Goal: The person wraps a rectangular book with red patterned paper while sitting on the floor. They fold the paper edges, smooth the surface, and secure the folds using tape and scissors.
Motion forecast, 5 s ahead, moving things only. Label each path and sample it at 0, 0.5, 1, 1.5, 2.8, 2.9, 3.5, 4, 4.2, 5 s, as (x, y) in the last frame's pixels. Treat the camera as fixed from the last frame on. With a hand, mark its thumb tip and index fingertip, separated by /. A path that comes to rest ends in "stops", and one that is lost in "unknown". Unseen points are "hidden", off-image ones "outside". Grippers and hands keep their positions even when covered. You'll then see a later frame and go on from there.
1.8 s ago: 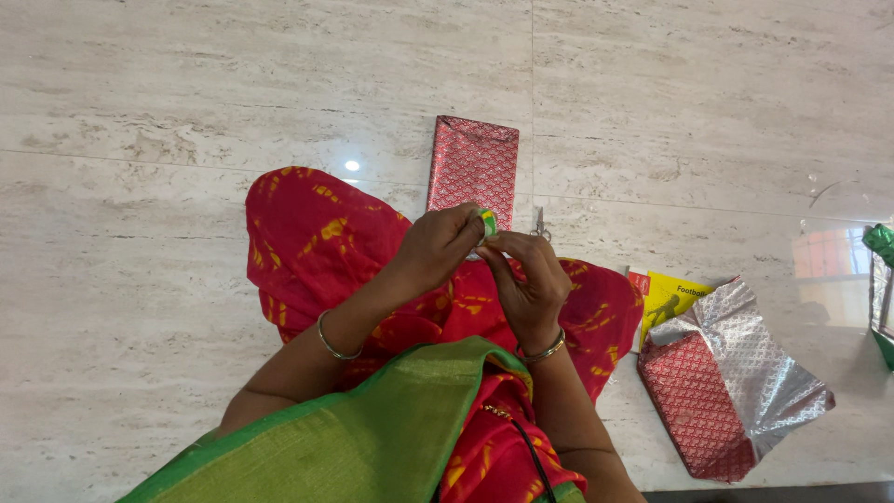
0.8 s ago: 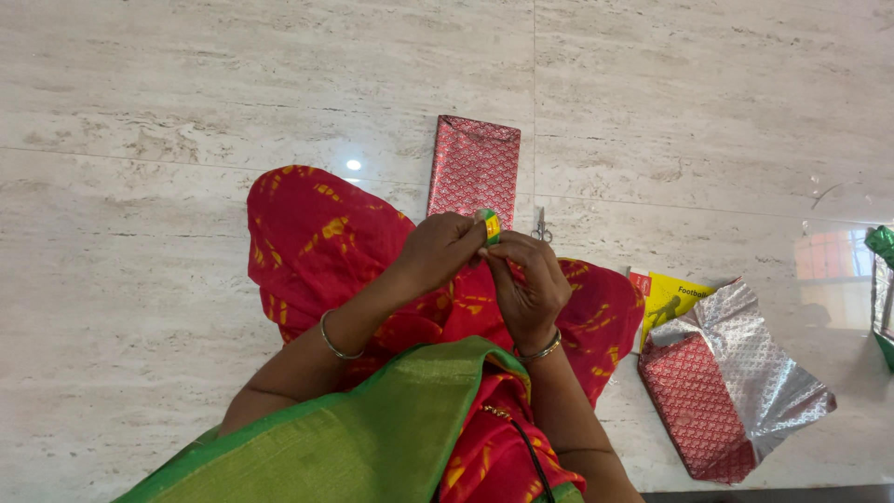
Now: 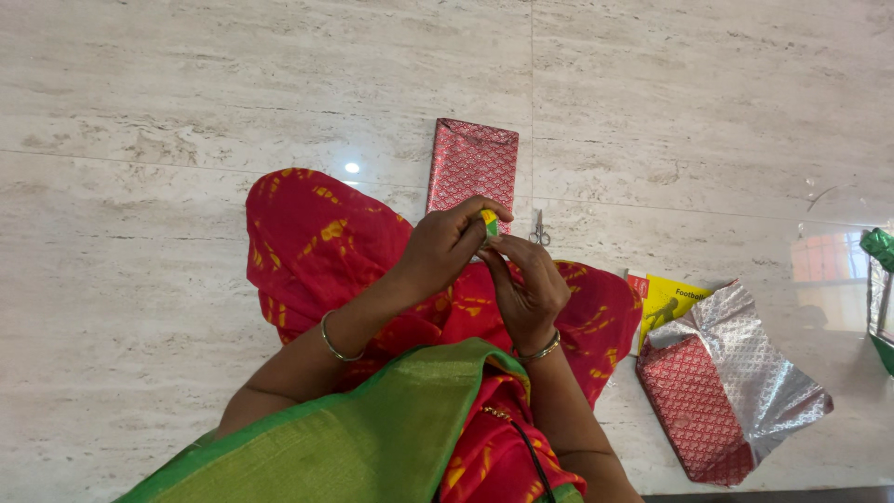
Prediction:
left hand: (483, 220)/(502, 216) (491, 218)/(510, 222) (484, 222)/(504, 210) (496, 217)/(515, 215) (495, 253)/(521, 210) (494, 247)/(520, 211) (494, 243)/(509, 200) (496, 239)/(504, 197) (497, 242)/(507, 195) (492, 239)/(497, 193)
right hand: (484, 250)/(498, 240) (481, 247)/(495, 239) (489, 244)/(504, 230) (489, 245)/(509, 235) (514, 234)/(501, 224) (510, 236)/(499, 225) stops

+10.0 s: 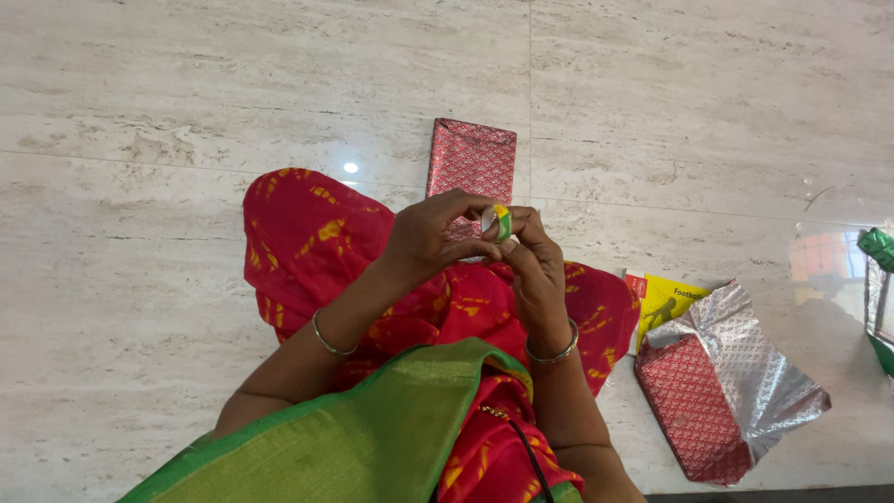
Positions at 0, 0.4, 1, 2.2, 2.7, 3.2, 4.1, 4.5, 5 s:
left hand: (502, 250)/(498, 197) (498, 244)/(507, 192) (498, 245)/(507, 197) (496, 245)/(499, 197) (497, 250)/(496, 203) (492, 247)/(491, 179) (493, 241)/(503, 192) stops

